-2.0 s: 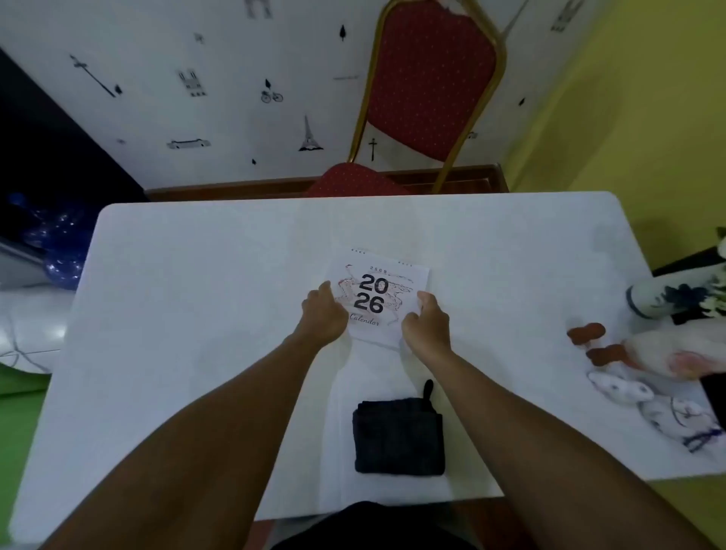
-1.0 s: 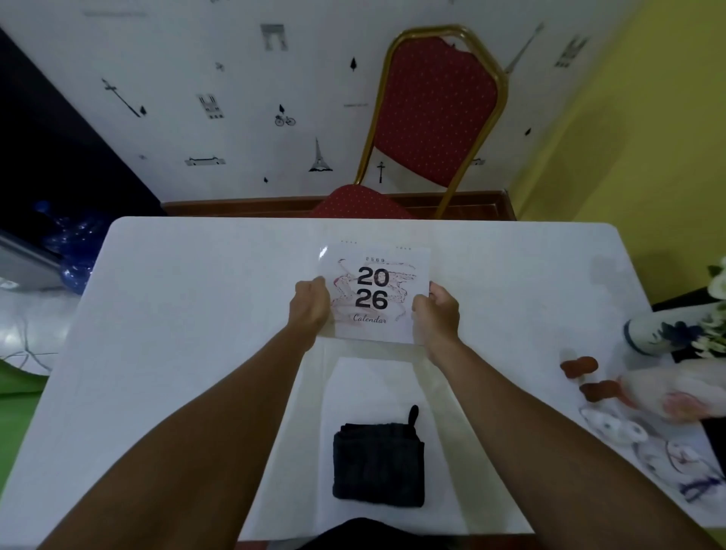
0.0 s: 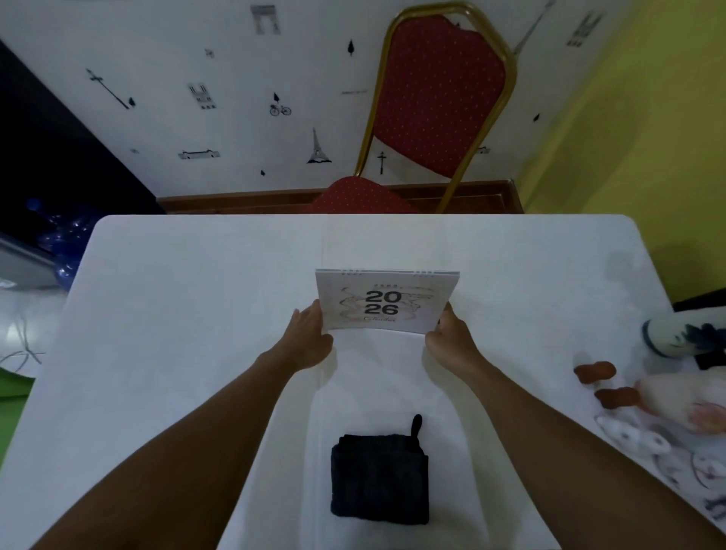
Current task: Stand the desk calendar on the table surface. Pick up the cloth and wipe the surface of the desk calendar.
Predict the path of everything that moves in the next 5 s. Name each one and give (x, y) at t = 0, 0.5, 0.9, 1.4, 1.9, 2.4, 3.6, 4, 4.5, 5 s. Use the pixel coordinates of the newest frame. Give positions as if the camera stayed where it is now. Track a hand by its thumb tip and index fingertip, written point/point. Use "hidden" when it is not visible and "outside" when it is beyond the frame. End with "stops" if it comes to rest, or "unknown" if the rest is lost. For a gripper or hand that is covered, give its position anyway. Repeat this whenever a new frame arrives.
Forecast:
white 2026 desk calendar: (385, 302) (384, 302) (384, 302) (384, 302) (384, 302) (384, 299) (406, 282) (417, 282) (414, 277) (419, 271)
dark folded cloth with loop: (380, 479) (380, 479) (380, 479) (379, 478) (370, 447) (418, 364) (384, 253) (398, 288) (395, 320) (394, 295)
left hand: (320, 338)/(337, 304) (314, 357)/(308, 321) (375, 460)/(363, 401) (362, 513)/(364, 440) (363, 461)/(358, 410) (318, 298)/(321, 288) (347, 243)/(362, 246) (351, 251)/(372, 247) (349, 241)/(365, 236) (354, 235)/(371, 229)
right hand: (437, 338)/(428, 304) (443, 354)/(448, 317) (405, 434)/(402, 400) (391, 517)/(390, 436) (376, 462)/(373, 408) (430, 384)/(418, 348) (372, 284)/(386, 239) (392, 316)/(382, 279) (394, 340)/(374, 315) (383, 322)/(377, 288)

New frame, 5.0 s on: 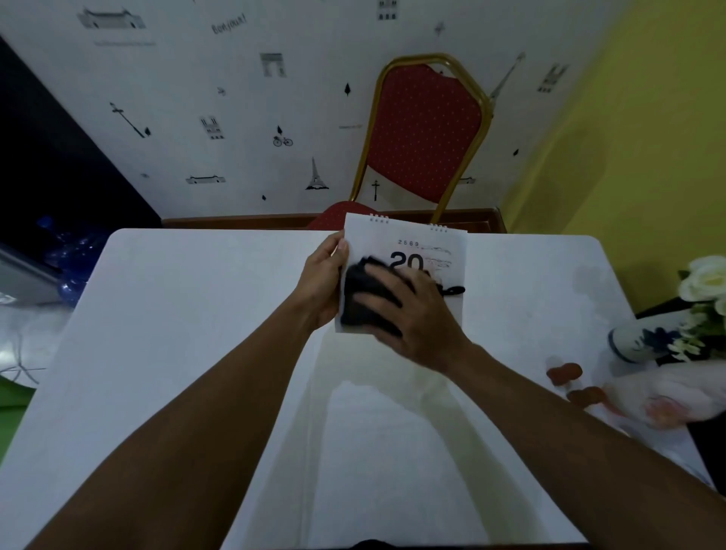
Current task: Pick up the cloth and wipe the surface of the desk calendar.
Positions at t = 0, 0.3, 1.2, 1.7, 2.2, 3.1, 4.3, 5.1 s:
white 2026 desk calendar: (402, 277) (405, 275) (407, 268) (404, 257) (409, 273) (406, 262) (417, 275) (408, 255)
dark folded cloth with loop: (378, 295) (409, 283) (387, 270) (385, 255) (449, 228) (423, 260) (444, 241) (430, 292)
left hand: (344, 242)/(359, 237) (350, 238)/(360, 230) (353, 233)/(365, 223) (345, 219)/(377, 222) (348, 233)/(378, 236) (358, 219)/(364, 214) (361, 220)/(368, 218) (345, 207)/(352, 207)
right hand: (368, 317)/(363, 287) (399, 293)/(396, 265) (375, 288)/(377, 256) (376, 274)/(373, 242) (432, 231)/(449, 206) (418, 270)/(429, 240) (424, 258)/(434, 229) (423, 302)/(415, 277)

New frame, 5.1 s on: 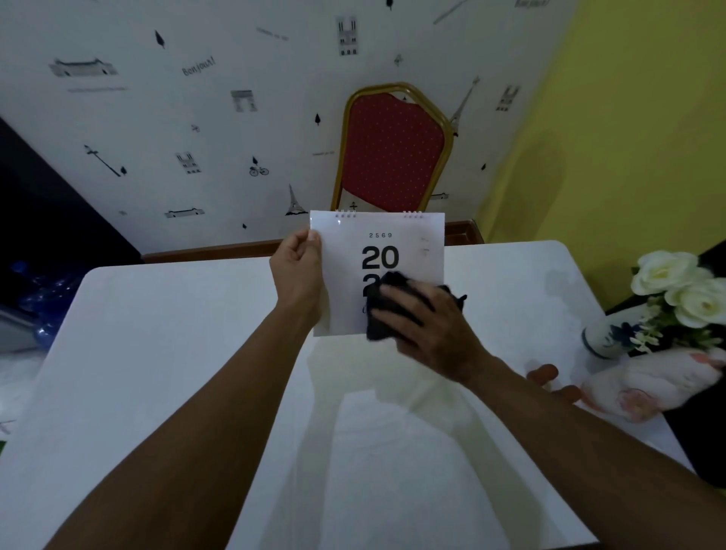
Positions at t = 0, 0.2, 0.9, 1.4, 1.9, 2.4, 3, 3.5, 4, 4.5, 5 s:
white 2026 desk calendar: (378, 272) (382, 281) (390, 294) (387, 281) (385, 280) (379, 283) (387, 275) (372, 267) (371, 267) (394, 281) (403, 284)
dark folded cloth with loop: (400, 306) (440, 242) (412, 253) (391, 291) (417, 285) (431, 268) (399, 298) (406, 303) (384, 284) (399, 259) (412, 270)
left hand: (312, 232)/(319, 231) (316, 236)/(323, 236) (334, 243)/(343, 242) (328, 236)/(335, 233) (323, 235)/(332, 235) (321, 236)/(328, 234) (322, 236)/(327, 233) (307, 231)/(312, 227) (307, 238)/(311, 235) (334, 238)/(337, 232) (350, 238)/(355, 230)
right hand: (395, 316)/(384, 293) (427, 256)/(431, 227) (406, 260)/(411, 232) (381, 312)/(377, 284) (409, 303)/(406, 274) (416, 274)/(428, 247) (391, 310)/(392, 281) (404, 319)/(399, 290) (367, 300)/(379, 265) (388, 240)/(408, 216) (417, 236)/(435, 221)

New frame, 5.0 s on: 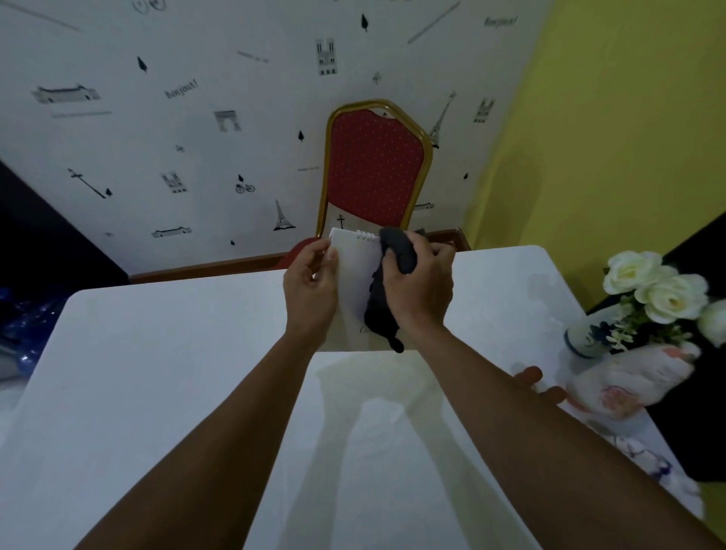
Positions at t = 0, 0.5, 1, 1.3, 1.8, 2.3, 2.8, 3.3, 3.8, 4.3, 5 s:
white 2026 desk calendar: (382, 294) (373, 297) (368, 298) (364, 297) (356, 306) (375, 306) (375, 307) (347, 286) (343, 290) (343, 312) (341, 310)
dark folded cloth with loop: (391, 280) (408, 281) (420, 282) (375, 300) (411, 294) (357, 316) (384, 277) (396, 322) (386, 331) (391, 347) (371, 349)
left hand: (329, 251)/(334, 244) (312, 255)/(316, 250) (309, 253)/(314, 250) (304, 254)/(307, 250) (296, 263)/(303, 259) (317, 262)/(322, 258) (319, 260)/(324, 257) (282, 251)/(287, 250) (277, 255)/(284, 253) (281, 272)/(288, 269) (274, 273)/(282, 271)
right hand: (395, 247)/(411, 231) (394, 277)/(406, 250) (413, 259)/(431, 239) (363, 312)/(368, 282) (400, 297)/(410, 266) (347, 336)/(341, 308) (375, 290)/(375, 261) (397, 339)/(389, 313) (387, 355)/(377, 328) (382, 360)/(376, 329) (367, 371)/(355, 339)

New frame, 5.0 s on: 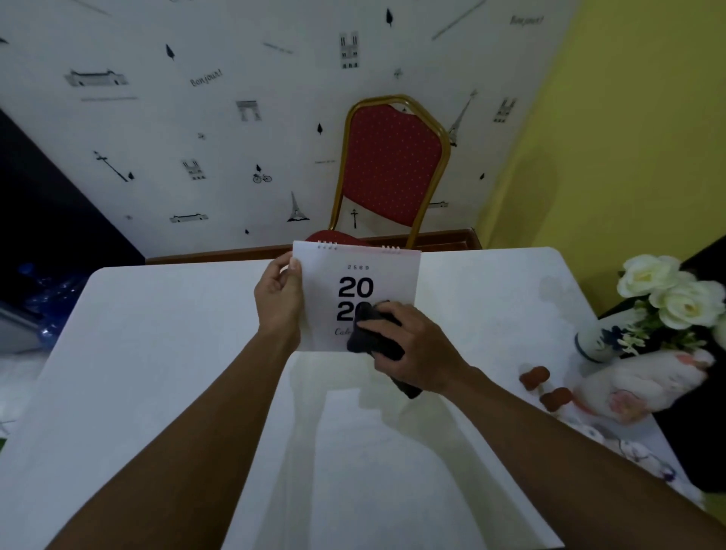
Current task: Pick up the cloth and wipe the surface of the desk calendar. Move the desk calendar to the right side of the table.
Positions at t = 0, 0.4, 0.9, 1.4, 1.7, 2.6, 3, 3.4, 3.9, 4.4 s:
white 2026 desk calendar: (354, 297) (356, 300) (361, 312) (360, 322) (365, 332) (408, 304) (498, 287) (527, 293) (528, 309) (533, 312)
dark folded cloth with loop: (380, 339) (396, 435) (370, 459) (378, 466) stops
left hand: (291, 258)/(298, 256) (293, 265)/(300, 263) (301, 279)/(307, 275) (302, 295)/(305, 289) (310, 317)/(311, 315) (355, 310)/(357, 324) (438, 284)/(437, 297) (472, 286)/(471, 296) (474, 297)/(473, 305) (472, 310)/(479, 295)
right hand: (377, 359)/(366, 326) (382, 446)/(362, 421) (357, 497)/(339, 456) (410, 334)/(412, 330) (414, 344)/(414, 342) (462, 329)/(462, 334) (547, 321)/(547, 329) (568, 342)/(569, 332) (565, 352)/(572, 345) (573, 364)/(574, 347)

